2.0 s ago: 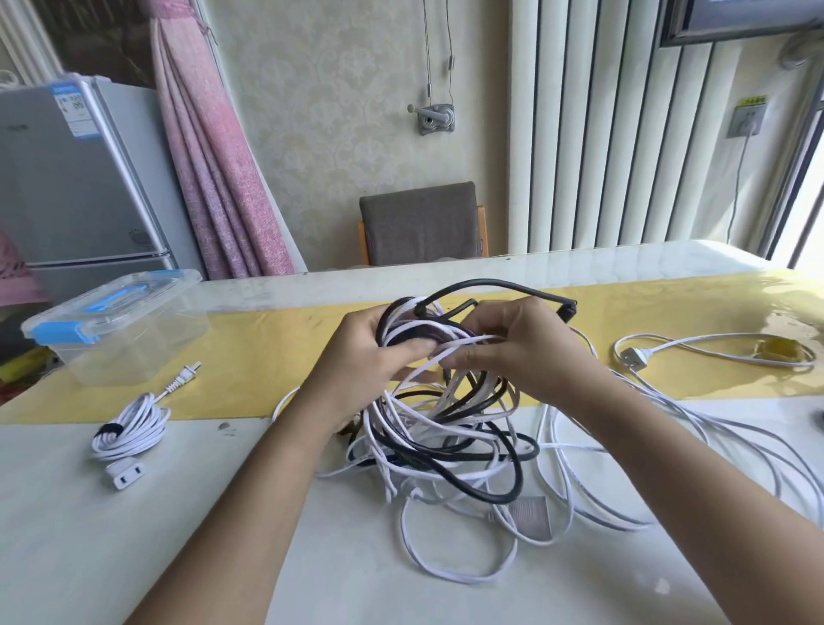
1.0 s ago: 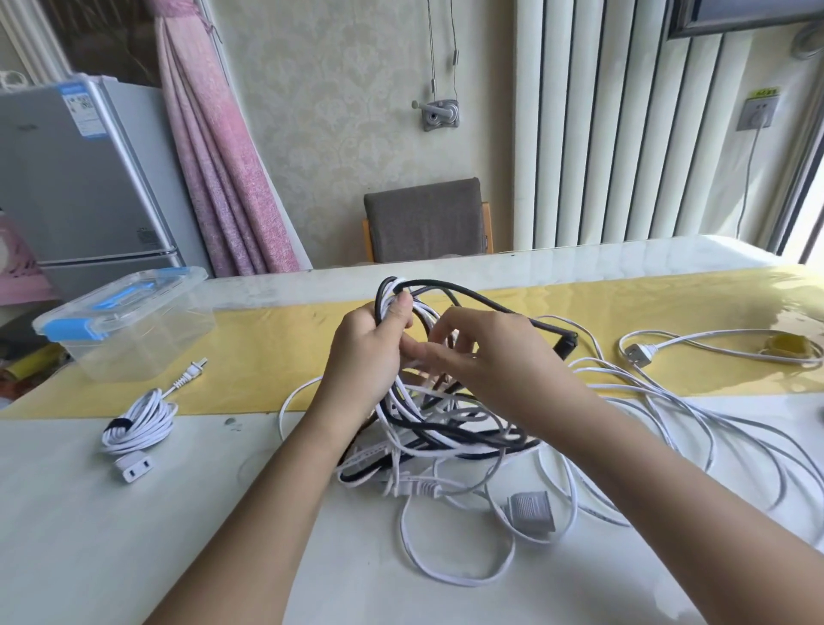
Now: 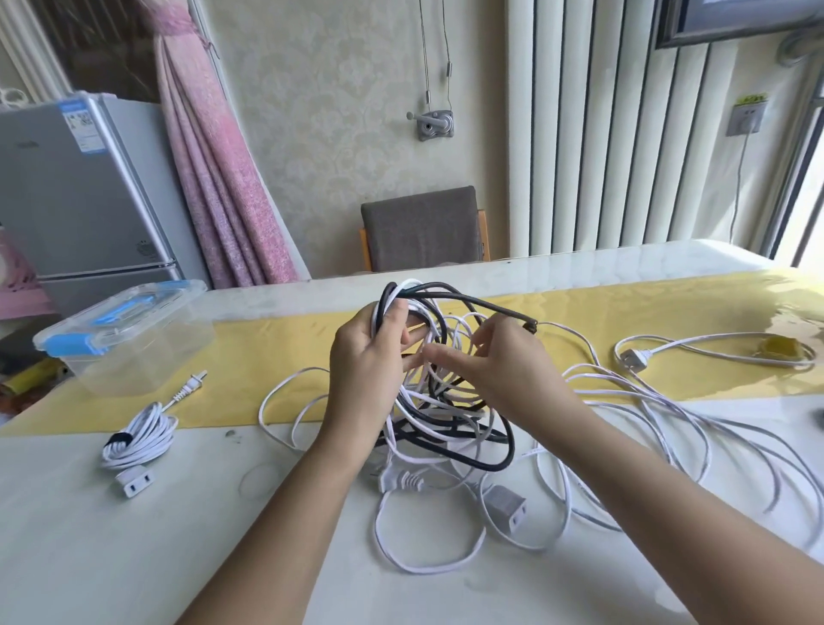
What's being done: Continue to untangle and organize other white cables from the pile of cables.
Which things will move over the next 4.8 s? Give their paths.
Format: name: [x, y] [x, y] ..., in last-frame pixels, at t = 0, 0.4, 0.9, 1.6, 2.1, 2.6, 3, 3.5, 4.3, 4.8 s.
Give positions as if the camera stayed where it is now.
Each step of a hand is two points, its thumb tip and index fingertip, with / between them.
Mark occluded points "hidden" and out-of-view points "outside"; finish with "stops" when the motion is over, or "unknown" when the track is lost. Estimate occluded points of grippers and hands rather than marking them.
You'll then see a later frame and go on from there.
tangled bundle of black and white cables: [431, 393] [440, 404] [455, 404] [453, 407] [462, 384] [472, 371] [445, 405] [453, 419] [404, 365] [307, 330]
left hand: [396, 299]/[400, 337] [422, 302]/[438, 327] [436, 303]/[428, 349] [416, 302]/[418, 336] [399, 290]/[413, 321] [445, 299]/[443, 349] [432, 360]/[423, 373] [466, 343]/[488, 329] [392, 320]/[373, 301] [278, 289]/[238, 277]
right hand: [423, 351]/[472, 351] [442, 338]/[457, 366] [489, 364]/[459, 346] [474, 332]/[487, 317] [491, 309]/[540, 300] [487, 299]/[479, 294] [459, 314]/[435, 363] [454, 317]/[406, 370] [437, 317]/[421, 347] [469, 297]/[475, 342]

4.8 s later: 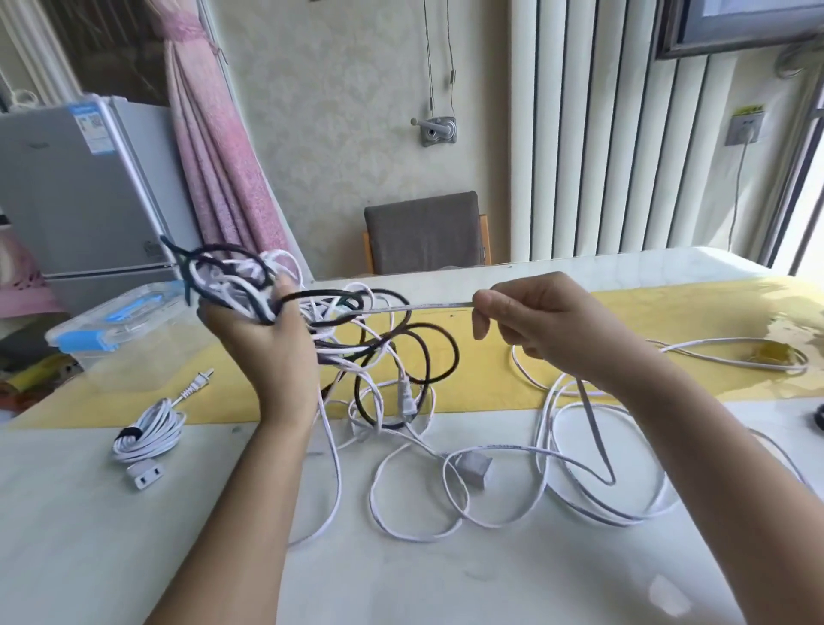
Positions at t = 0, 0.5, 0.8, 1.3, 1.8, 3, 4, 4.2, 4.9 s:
tangled bundle of black and white cables: [315, 329] [413, 353] [447, 361] [444, 361] [464, 347] [382, 364] [399, 444] [394, 426] [429, 400]
left hand: [287, 289]/[249, 277] [421, 343]/[381, 292] [420, 364]/[452, 304] [437, 391]/[427, 367] [326, 343]/[328, 316] [353, 337]/[377, 323] [400, 424]/[380, 398] [382, 370]/[368, 375] [409, 392]/[394, 365]
right hand: [472, 298]/[477, 341] [451, 343]/[441, 336] [479, 354]/[490, 371] [489, 324]/[485, 336] [530, 292]/[525, 308] [473, 298]/[491, 311] [454, 415]/[459, 440] [444, 382]/[445, 408] [479, 377]/[471, 389]

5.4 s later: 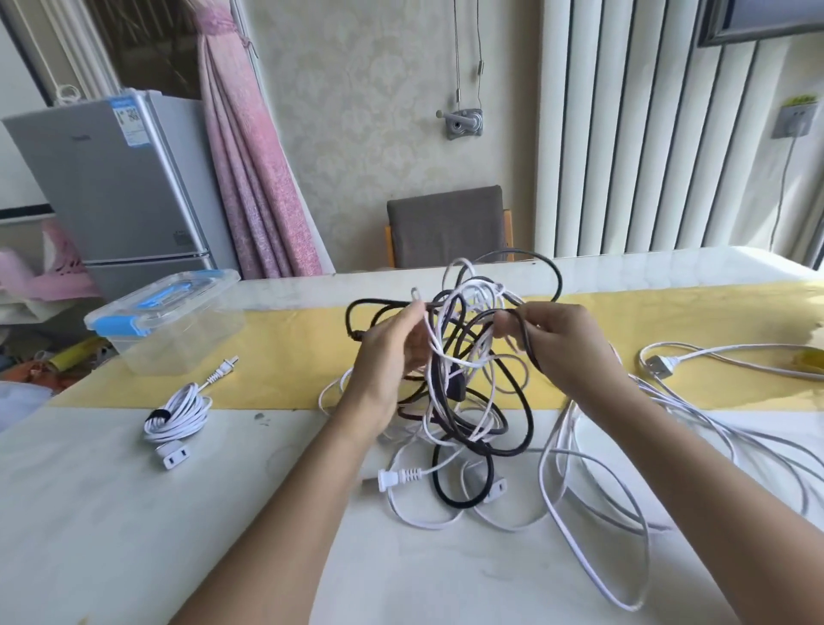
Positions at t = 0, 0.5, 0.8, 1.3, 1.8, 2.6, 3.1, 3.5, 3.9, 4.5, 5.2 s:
tangled bundle of black and white cables: [461, 367] [465, 375] [465, 364] [455, 389] [455, 377] [453, 385] [471, 381] [466, 383] [450, 389] [441, 383] [410, 387]
left hand: [431, 310]/[439, 333] [501, 379]/[504, 360] [470, 388]/[497, 354] [477, 398]/[483, 373] [471, 357]/[480, 371] [487, 390]/[466, 375] [490, 364]/[444, 329] [454, 318]/[448, 363] [446, 351]/[445, 347] [401, 280]/[419, 298] [360, 279]/[356, 291]
right hand: [491, 311]/[494, 338] [503, 292]/[497, 327] [510, 292]/[502, 309] [494, 318]/[503, 331] [491, 309]/[491, 326] [472, 331]/[524, 362] [499, 314]/[530, 357] [489, 311]/[531, 348] [478, 331]/[496, 349] [476, 333]/[483, 350] [425, 360]/[441, 345]

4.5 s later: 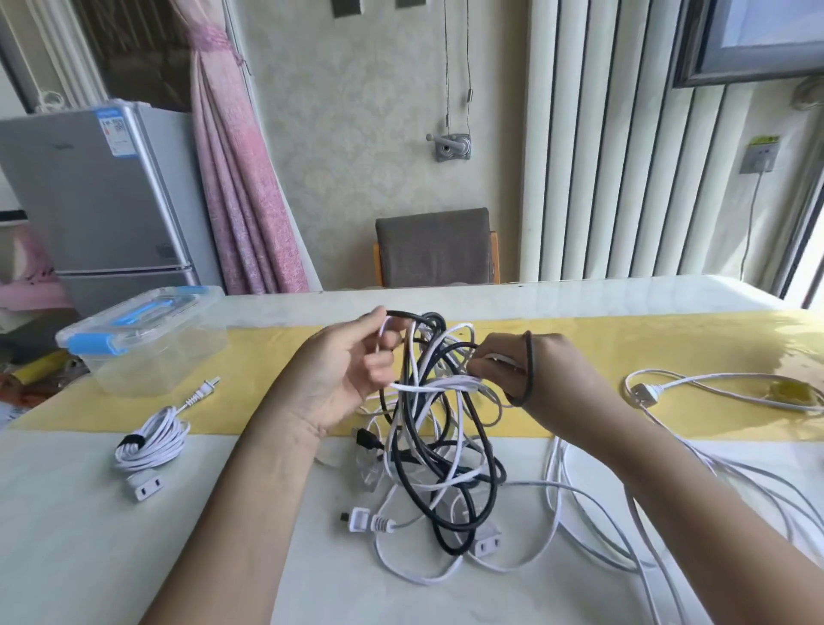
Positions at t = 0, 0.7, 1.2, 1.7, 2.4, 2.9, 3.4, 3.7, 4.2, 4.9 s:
tangled bundle of black and white cables: [431, 412] [400, 417] [416, 393] [431, 384] [406, 360] [402, 352] [401, 355] [382, 365] [421, 378] [375, 363]
left hand: [394, 309]/[412, 327] [354, 309]/[348, 320] [374, 323]/[347, 346] [553, 438]/[499, 459] [342, 369]/[345, 355] [442, 346]/[426, 392] [404, 325]/[384, 342] [633, 478]/[598, 478] [480, 287]/[474, 308] [493, 384]/[498, 409]
right hand: [467, 362]/[474, 379] [417, 390]/[433, 375] [462, 357]/[474, 371] [497, 385]/[515, 396] [540, 350]/[538, 366] [523, 336]/[525, 364] [513, 368]/[508, 394] [516, 376]/[519, 396] [510, 380]/[521, 410] [507, 352]/[516, 340]

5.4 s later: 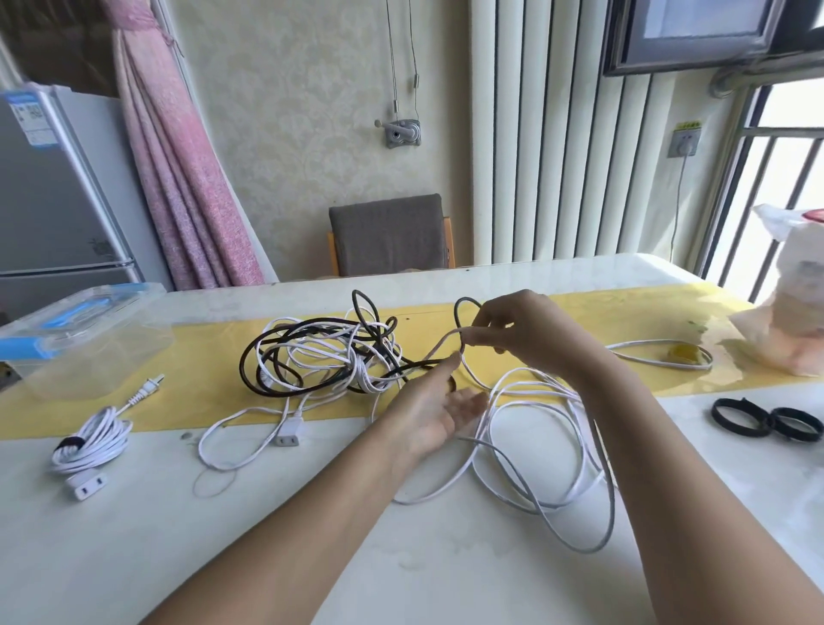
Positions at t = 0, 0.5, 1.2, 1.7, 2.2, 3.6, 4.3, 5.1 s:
tangled bundle of black and white cables: [328, 357] [348, 352] [320, 349] [329, 356] [333, 357] [351, 355] [366, 370] [339, 411]
left hand: [467, 354]/[468, 375] [326, 265]/[320, 278] [325, 147]/[336, 134] [354, 270]/[363, 278] [348, 384]/[333, 372] [374, 323]/[376, 343] [273, 304]/[255, 342] [333, 385]/[326, 403]
right hand: [460, 334]/[478, 343] [496, 309]/[499, 321] [468, 339]/[471, 349] [477, 322]/[461, 323] [407, 371]/[395, 353] [369, 346]/[388, 362] [427, 343]/[424, 352] [399, 392]/[379, 386]

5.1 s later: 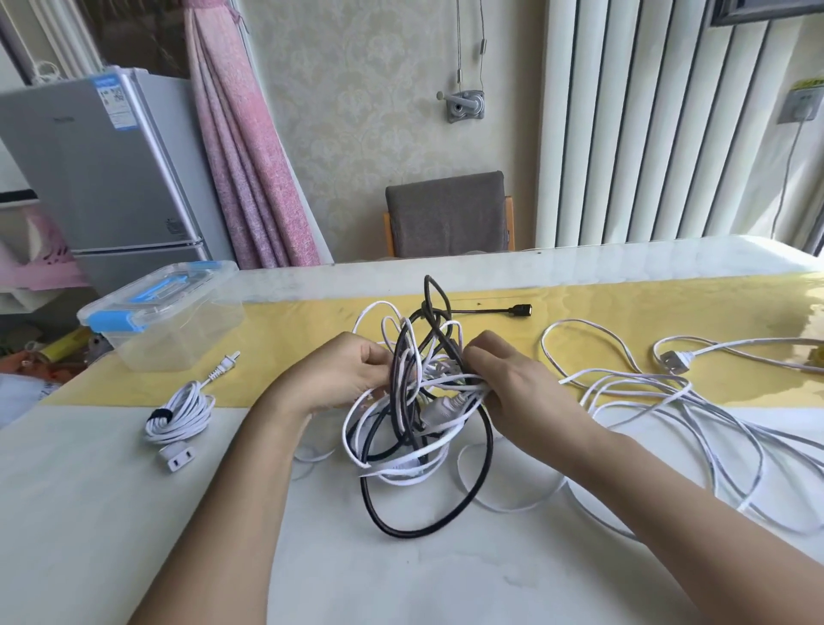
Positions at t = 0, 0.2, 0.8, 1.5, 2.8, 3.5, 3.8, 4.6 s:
tangled bundle of black and white cables: [415, 399] [423, 398] [425, 340] [419, 359] [446, 376] [441, 389] [440, 382] [448, 384]
left hand: [419, 373]/[410, 391] [413, 345]/[416, 367] [376, 267]/[398, 256] [369, 282]/[405, 297] [422, 317]/[421, 341] [442, 338]/[437, 352] [418, 353]/[422, 348] [429, 318]/[451, 285]
right hand: [490, 384]/[469, 377] [499, 375]/[475, 346] [479, 329]/[474, 360] [488, 384]/[471, 376] [571, 307]/[559, 288] [540, 285]/[532, 305] [605, 250]/[592, 268] [485, 343]/[490, 351]

